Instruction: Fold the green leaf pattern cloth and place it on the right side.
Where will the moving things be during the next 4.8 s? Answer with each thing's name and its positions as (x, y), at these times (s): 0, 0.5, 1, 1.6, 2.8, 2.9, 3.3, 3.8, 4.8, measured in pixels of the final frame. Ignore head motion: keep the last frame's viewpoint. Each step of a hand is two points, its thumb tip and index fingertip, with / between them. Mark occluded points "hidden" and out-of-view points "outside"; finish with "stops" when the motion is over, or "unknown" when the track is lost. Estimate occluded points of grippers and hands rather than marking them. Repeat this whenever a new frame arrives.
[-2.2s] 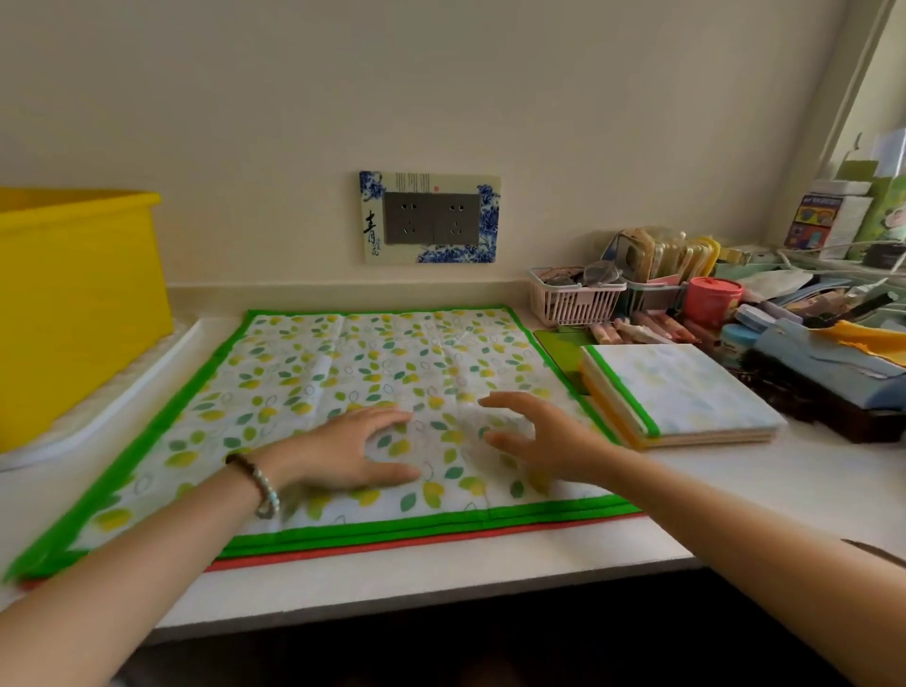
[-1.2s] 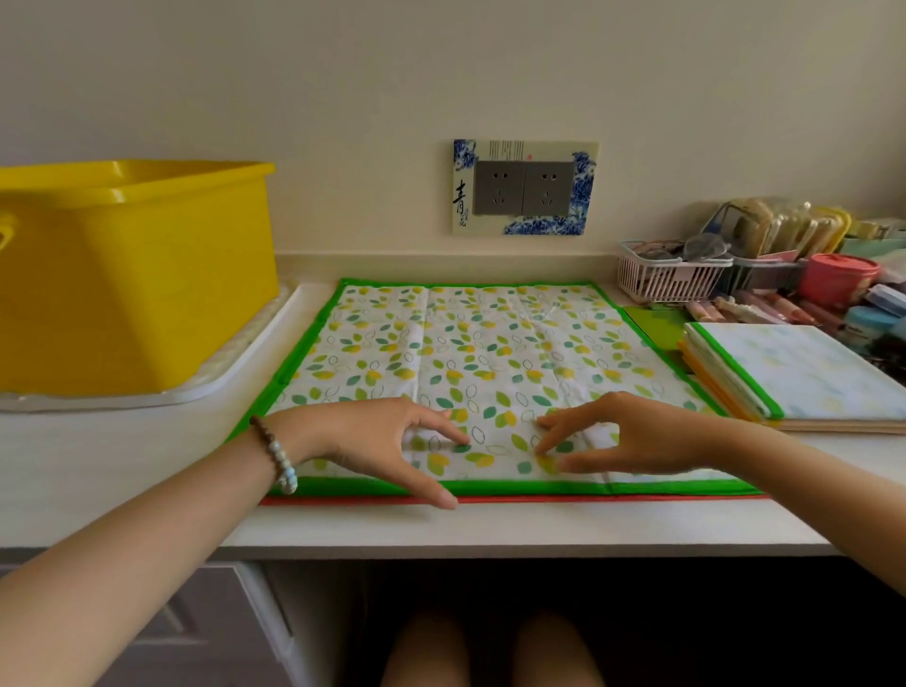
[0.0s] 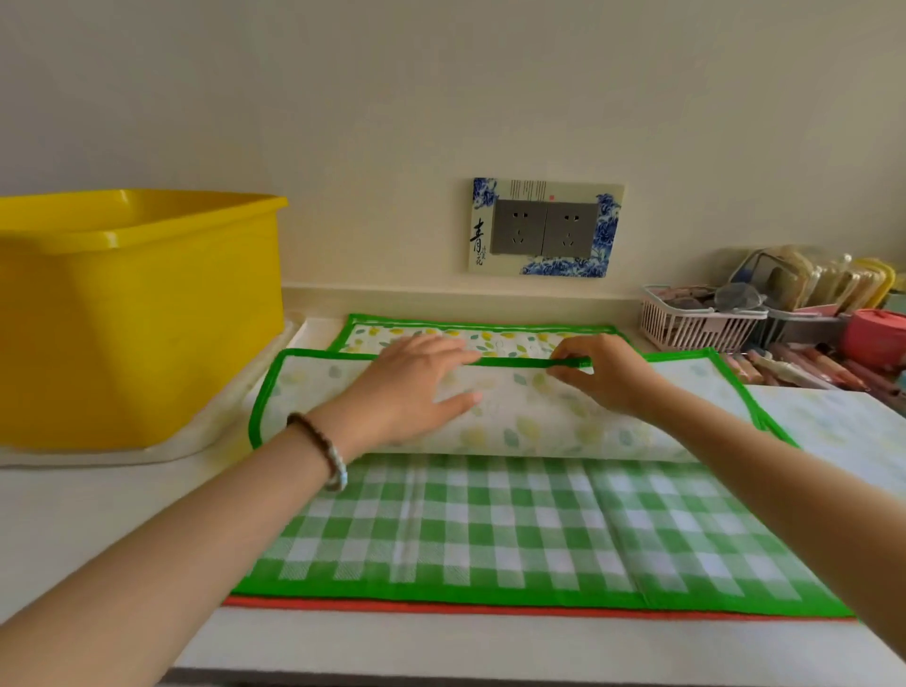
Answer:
left hand: (484, 390)/(484, 343) (480, 425)/(474, 387) (477, 434)/(465, 395) (483, 440)/(469, 399) (401, 439)/(402, 400) (415, 436)/(405, 394) (443, 447)/(452, 429) (426, 424)/(426, 437) (472, 408)/(468, 373)
right hand: (548, 370)/(547, 365) (513, 372)/(510, 365) (479, 413)/(474, 389) (621, 416)/(626, 392) (494, 443)/(489, 406) (495, 439)/(489, 405) (551, 463)/(532, 432) (574, 432)/(561, 433) (543, 375)/(537, 374)

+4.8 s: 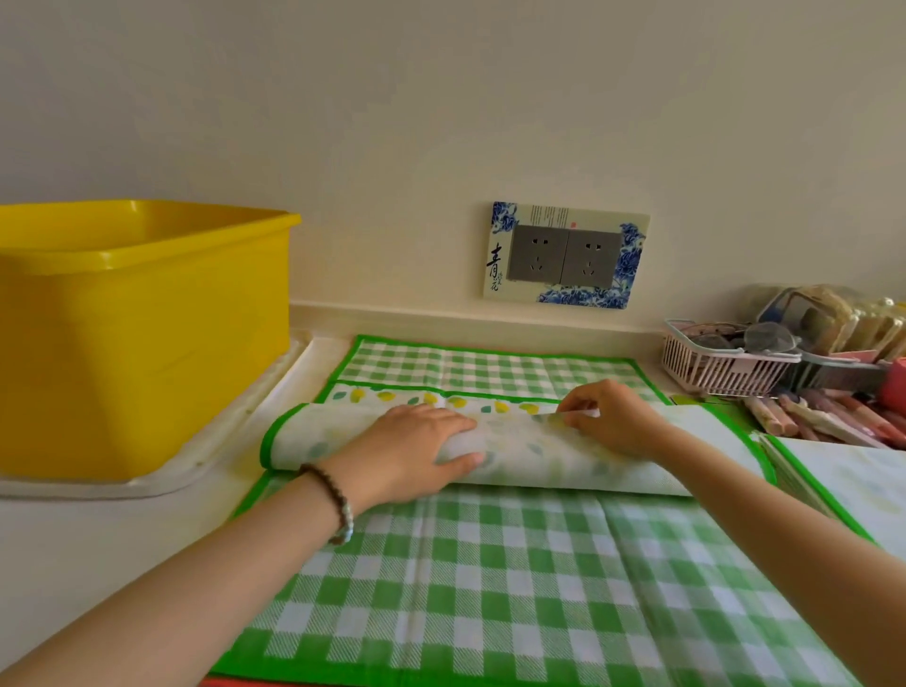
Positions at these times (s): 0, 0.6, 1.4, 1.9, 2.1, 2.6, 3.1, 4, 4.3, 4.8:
green leaf pattern cloth: (507, 443) (508, 433) (508, 433) (505, 433) (507, 431) (507, 431) (507, 434) (465, 449) (491, 454) (501, 468)
left hand: (487, 453)/(482, 411) (475, 433)/(466, 407) (496, 458)/(465, 408) (503, 465)/(477, 415) (503, 467)/(478, 415) (447, 458)/(431, 410) (489, 400)/(467, 373) (452, 374)/(457, 372) (444, 400)/(437, 403) (454, 469)/(454, 426)
right hand: (562, 414)/(555, 413) (551, 379)/(547, 371) (551, 444)/(556, 415) (601, 442)/(610, 414) (515, 444)/(519, 413) (511, 453)/(513, 418) (508, 449)/(518, 414) (553, 407)/(581, 393) (535, 447)/(562, 429) (573, 454)/(568, 428)

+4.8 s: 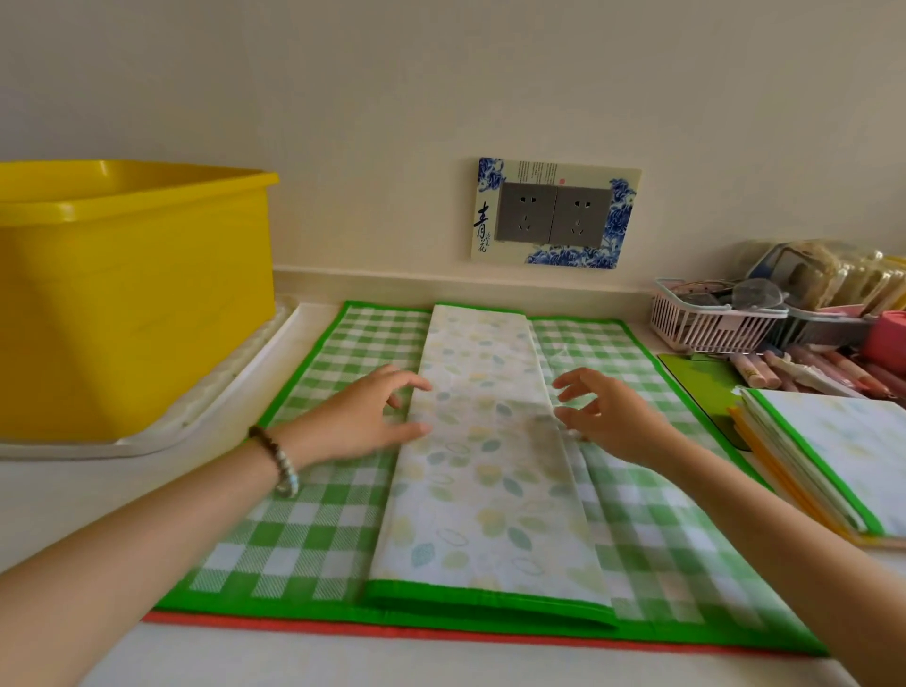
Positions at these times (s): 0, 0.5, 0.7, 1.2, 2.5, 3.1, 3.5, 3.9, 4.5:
green leaf pattern cloth: (484, 422) (480, 426) (478, 426) (478, 391) (477, 375) (479, 377) (479, 376) (482, 372) (483, 428)
left hand: (437, 424)/(438, 384) (389, 577)/(427, 439) (385, 579)/(424, 437) (391, 436)/(419, 436) (482, 479)/(484, 426) (461, 471)/(466, 426) (449, 459)/(444, 417) (457, 439)/(440, 400) (375, 445)/(459, 427)
right hand: (557, 408)/(552, 384) (582, 489)/(530, 457) (564, 488)/(518, 461) (551, 436)/(540, 441) (492, 461)/(474, 423) (556, 476)/(529, 431) (541, 447)/(524, 417) (545, 426)/(523, 405) (576, 509)/(545, 457)

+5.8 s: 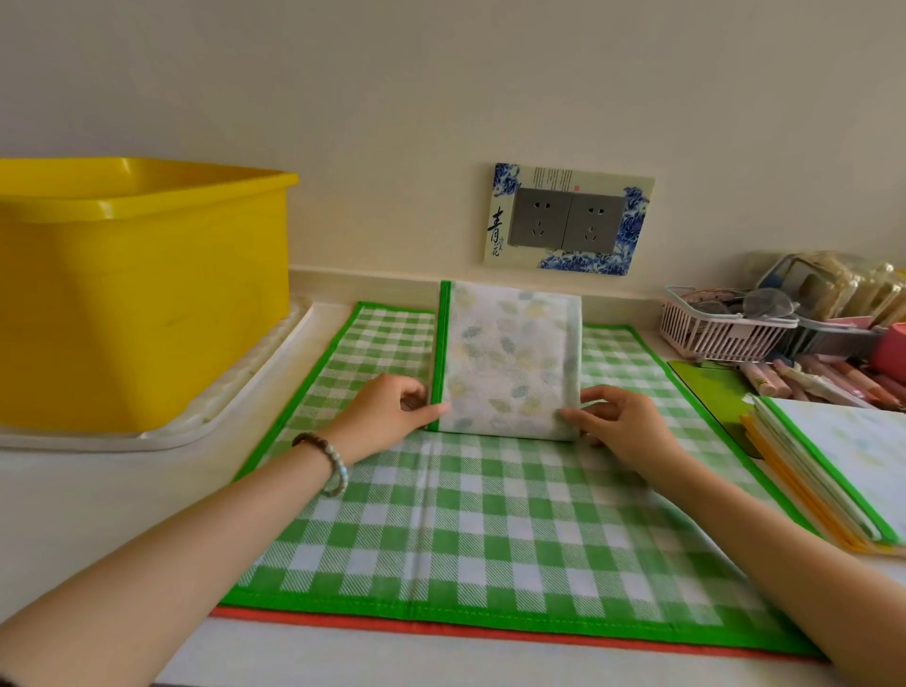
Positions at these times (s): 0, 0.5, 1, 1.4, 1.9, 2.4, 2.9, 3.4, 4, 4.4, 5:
green leaf pattern cloth: (507, 361) (502, 389) (498, 388) (497, 391) (496, 395) (492, 398) (502, 393) (502, 390) (558, 357) (788, 365) outside
left hand: (452, 408)/(443, 411) (461, 403)/(469, 352) (469, 398)/(462, 372) (478, 368)/(455, 377) (470, 367)/(468, 347) (470, 367)/(466, 346) (470, 361)/(459, 338) (453, 381)/(428, 361) (501, 348)/(495, 367) (691, 352)/(687, 361) (833, 443)/(820, 448)
right hand: (558, 411)/(566, 406) (546, 412)/(567, 391) (482, 381)/(481, 355) (501, 395)/(526, 366) (504, 381)/(516, 357) (490, 366)/(498, 348) (527, 366)/(550, 345) (542, 389)/(562, 394) (592, 354)/(591, 345) (834, 357)/(822, 347) outside

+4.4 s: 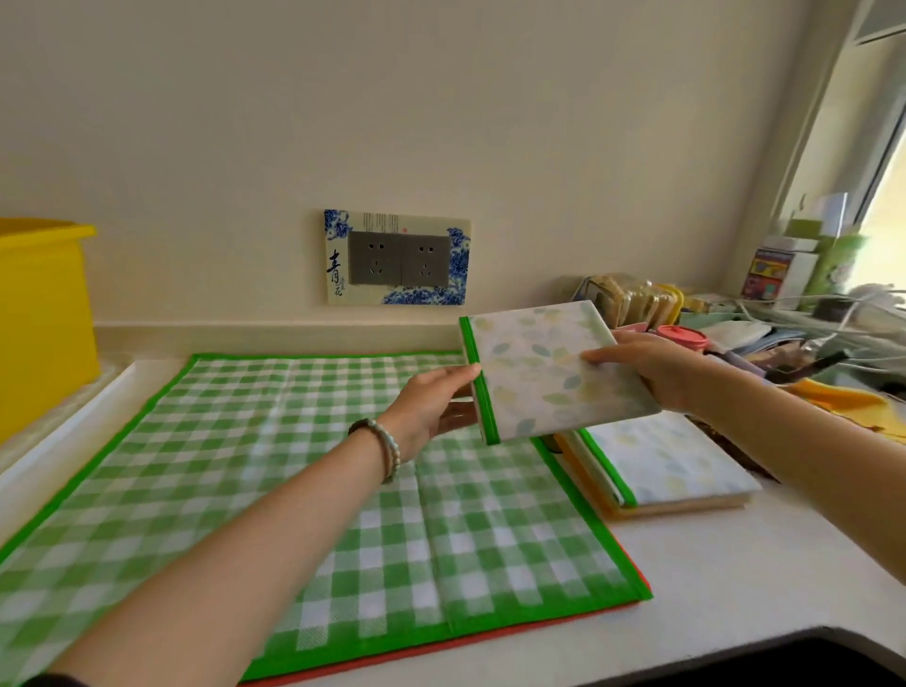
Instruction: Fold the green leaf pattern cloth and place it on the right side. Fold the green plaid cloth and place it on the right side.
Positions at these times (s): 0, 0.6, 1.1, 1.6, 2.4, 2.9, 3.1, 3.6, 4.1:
green leaf pattern cloth: (552, 371) (649, 436) (643, 442) (645, 432) stops
green plaid cloth: (319, 460) (319, 460) (319, 460) (319, 460) (319, 460) (338, 466) (341, 455) (346, 420) (355, 423)
left hand: (479, 369)/(485, 377) (596, 430)/(591, 436) (599, 438)/(589, 446) (553, 415)/(532, 413) (261, 613)/(283, 514) (219, 678)/(274, 551) (209, 626)/(223, 612) (245, 371)/(243, 360) (311, 445)/(302, 401)
right hand: (582, 360)/(575, 353) (680, 425)/(676, 415) (674, 425)/(679, 417) (648, 406)/(659, 367) (358, 633)/(342, 548) (358, 644)/(340, 602) (368, 595)/(364, 593) (368, 369)/(371, 366) (367, 379)/(372, 380)

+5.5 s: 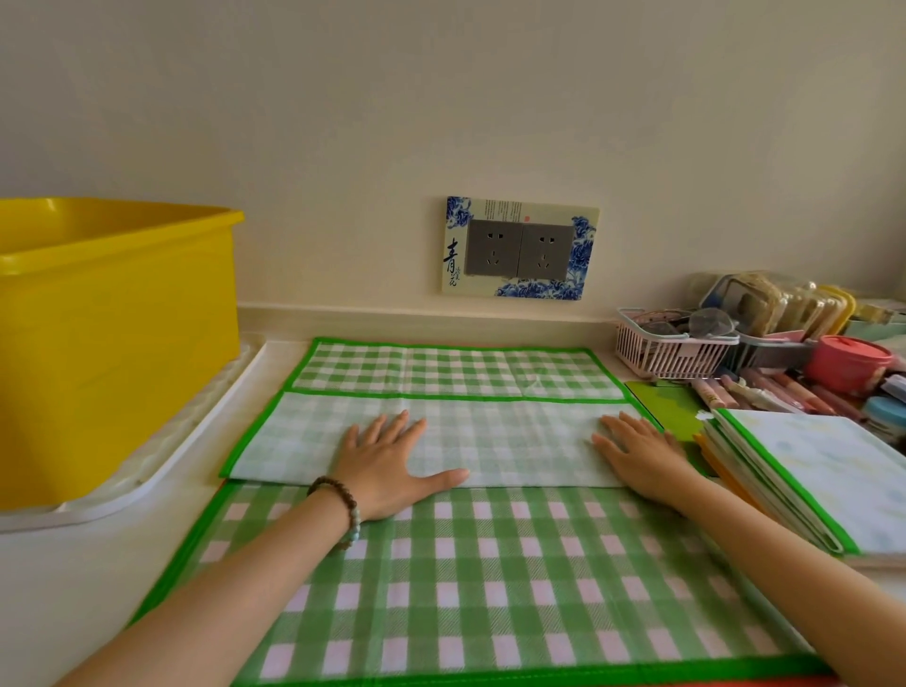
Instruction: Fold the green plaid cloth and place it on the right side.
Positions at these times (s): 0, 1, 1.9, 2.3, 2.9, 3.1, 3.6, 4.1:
green plaid cloth: (453, 418) (469, 413) (466, 409) (481, 446) (481, 432) stops
left hand: (463, 476)/(425, 415) (363, 472)/(357, 423) (386, 456)/(398, 450) (398, 459)/(389, 464) (462, 443)/(461, 425) (468, 455)/(457, 431) (460, 444)/(453, 411) (461, 447)/(445, 408)
right hand: (590, 435)/(599, 413) (473, 463)/(466, 427) (525, 480)/(507, 454) (575, 472)/(573, 490) (537, 411)/(535, 410) (528, 408)/(526, 409) (506, 388)/(505, 375) (471, 424)/(477, 398)

